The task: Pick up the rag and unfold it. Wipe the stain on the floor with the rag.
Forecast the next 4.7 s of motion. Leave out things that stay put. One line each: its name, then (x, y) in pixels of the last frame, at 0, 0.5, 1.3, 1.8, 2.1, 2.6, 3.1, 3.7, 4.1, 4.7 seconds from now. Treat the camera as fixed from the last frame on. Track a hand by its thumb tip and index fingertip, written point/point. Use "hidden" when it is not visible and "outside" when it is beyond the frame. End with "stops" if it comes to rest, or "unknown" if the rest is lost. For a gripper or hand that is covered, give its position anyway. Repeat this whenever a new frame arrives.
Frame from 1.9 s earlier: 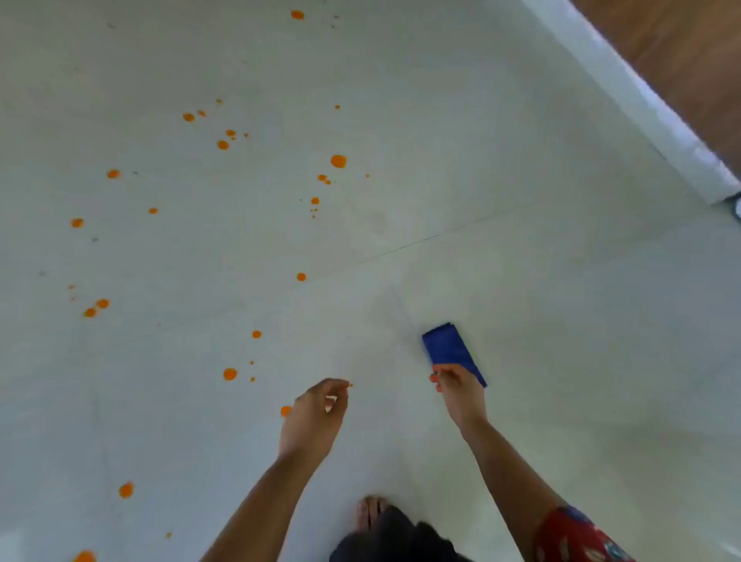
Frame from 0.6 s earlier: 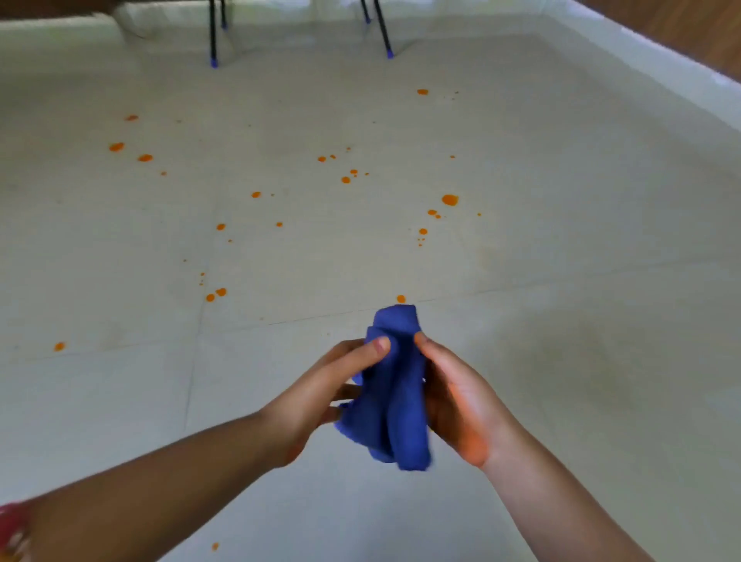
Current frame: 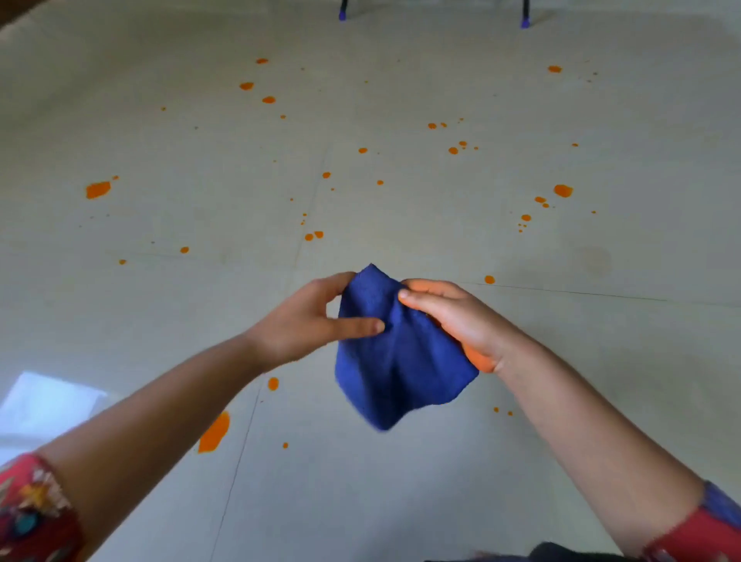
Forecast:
blue cloth rag: (396, 351) (272, 395) (230, 451) (225, 469) (171, 398) (152, 407) (149, 416) (183, 332) (167, 302) (202, 389)
left hand: (384, 327)/(384, 286) (222, 366)/(240, 357) (90, 469)/(76, 437) (79, 472)/(73, 445) (66, 481)/(56, 452) (62, 491)/(49, 457) (82, 454)/(74, 431) (113, 412)/(94, 393) stops
right hand: (397, 294)/(391, 306) (315, 364)/(284, 359) (199, 476)/(193, 439) (215, 497)/(181, 489) (146, 411)/(145, 389) (135, 425)/(125, 401) (136, 432)/(122, 415) (165, 336)/(164, 316) (152, 303)/(150, 286) (191, 408)/(169, 397)

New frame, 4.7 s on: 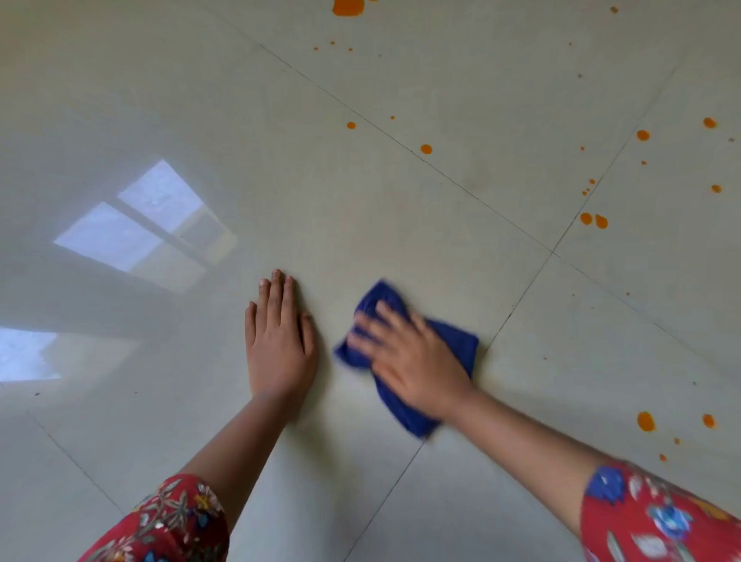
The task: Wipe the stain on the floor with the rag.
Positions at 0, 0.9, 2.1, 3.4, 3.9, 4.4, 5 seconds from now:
blue cloth rag: (409, 357) (552, 395) (564, 312) (645, 432) (621, 537) outside outside
left hand: (301, 314)/(285, 277) (451, 344)/(451, 302) (451, 345)/(450, 303) (522, 389)/(515, 340) (539, 436)/(535, 386) (543, 438)/(535, 386) (632, 497)/(622, 430)
right hand: (375, 360)/(355, 330) (517, 384)/(506, 345) (535, 303)/(527, 271) (627, 417)/(608, 390) (574, 529)/(581, 476) (628, 556)/(628, 503) outside/(681, 516)

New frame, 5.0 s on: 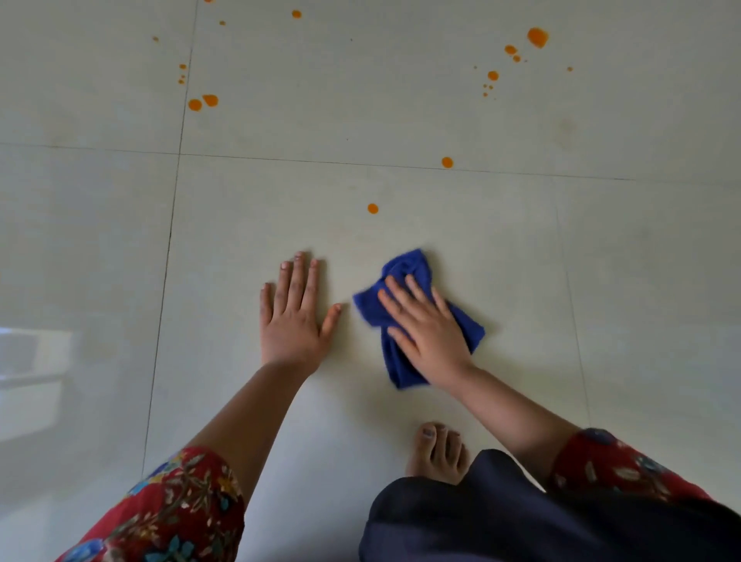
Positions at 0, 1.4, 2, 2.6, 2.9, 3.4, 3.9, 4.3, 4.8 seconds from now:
blue cloth rag: (417, 320) (374, 234) (355, 207) (459, 165) (358, 201) (357, 242) (364, 216) (291, 151) (90, 50)
left hand: (335, 303)/(309, 261) (312, 289)/(283, 251) (286, 260)/(259, 221) (287, 261)/(260, 222) (287, 262)/(262, 223) (288, 265)/(264, 227) (188, 197)/(192, 177) (110, 157)/(123, 151) (6, 48)/(26, 48)
right hand: (391, 324)/(386, 288) (350, 248)/(335, 217) (334, 226)/(313, 203) (432, 154)/(443, 131) (328, 210)/(320, 181) (329, 254)/(318, 221) (338, 224)/(326, 201) (260, 159)/(254, 150) (103, 21)/(80, 16)

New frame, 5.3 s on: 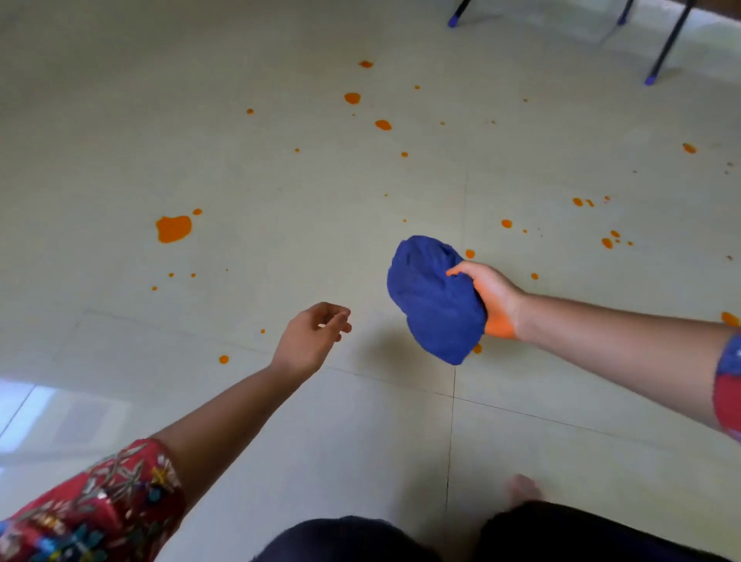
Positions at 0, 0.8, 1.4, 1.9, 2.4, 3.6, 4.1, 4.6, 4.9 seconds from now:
blue cloth rag: (435, 299) (337, 373) (329, 339) (266, 323) (196, 306) outside (33, 308) (141, 244) (225, 236)
left hand: (343, 311)/(350, 315) (172, 384)/(149, 359) (152, 395)/(122, 363) (117, 412)/(79, 386) (66, 363)/(32, 338) (49, 359)/(0, 370) (52, 360)/(3, 369) (85, 327)/(59, 313) (142, 287)/(117, 267)
right hand: (448, 277)/(441, 278) (315, 398)/(289, 370) (313, 364)/(281, 354) (243, 341)/(216, 331) (163, 320)/(142, 303) outside (4, 334)/outside (112, 255)/(95, 242) (194, 237)/(197, 214)

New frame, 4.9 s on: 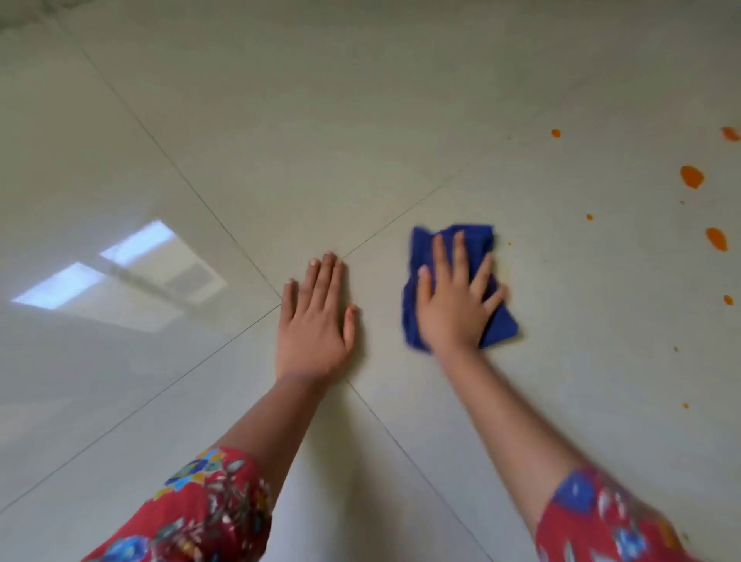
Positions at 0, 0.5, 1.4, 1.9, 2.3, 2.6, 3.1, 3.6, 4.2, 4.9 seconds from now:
blue cloth rag: (457, 287) (472, 301) (561, 265) (504, 339) (417, 345) (544, 299) (537, 321) (557, 418) outside outside
left hand: (348, 304)/(335, 262) (343, 305)/(336, 261) (342, 305)/(336, 260) (342, 306)/(337, 261) (342, 308)/(338, 263) (340, 308)/(338, 262) (374, 320)/(371, 277) (493, 424)/(483, 350) (486, 421)/(482, 355) (501, 502)/(510, 440)
right hand: (425, 270)/(441, 241) (448, 280)/(469, 255) (538, 243)/(557, 223) (469, 340)/(460, 302) (385, 352)/(372, 314) (511, 277)/(520, 252) (496, 308)/(511, 273) (528, 405)/(524, 367) outside/(540, 523) (553, 556)/(553, 506)

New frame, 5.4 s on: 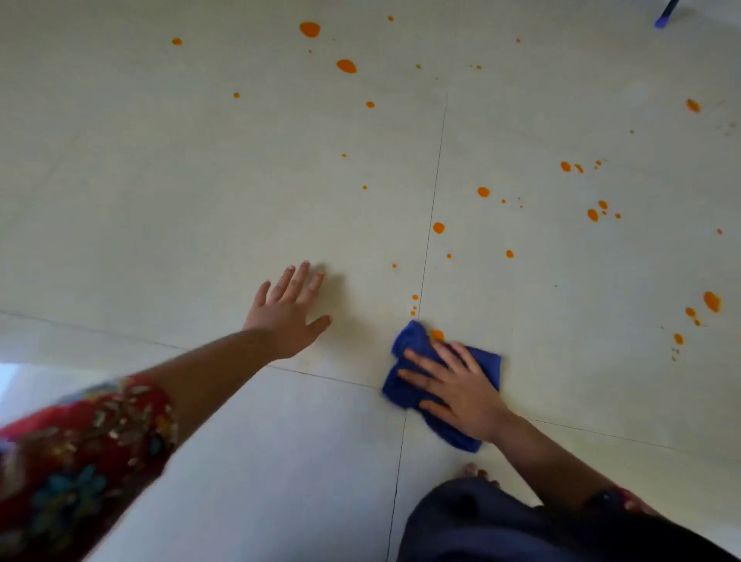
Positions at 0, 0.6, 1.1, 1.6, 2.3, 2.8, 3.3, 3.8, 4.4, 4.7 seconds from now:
blue cloth rag: (445, 385) (436, 276) (424, 274) (482, 310) (522, 295) (502, 287) (515, 339) (599, 362) (530, 304) (484, 265)
left hand: (330, 314)/(320, 267) (339, 313)/(312, 273) (340, 315)/(312, 275) (397, 308)/(372, 258) (399, 310)/(376, 259) (398, 311)/(375, 258) (402, 309)/(376, 259) (449, 339)/(456, 297) (402, 273)/(391, 257) (432, 221)/(429, 227)
right hand: (417, 394)/(401, 361) (413, 275)/(405, 251) (397, 277)/(390, 252) (454, 309)/(452, 281) (496, 286)/(498, 263) (476, 282)/(474, 257) (487, 333)/(487, 304) (578, 340)/(590, 325) unknown

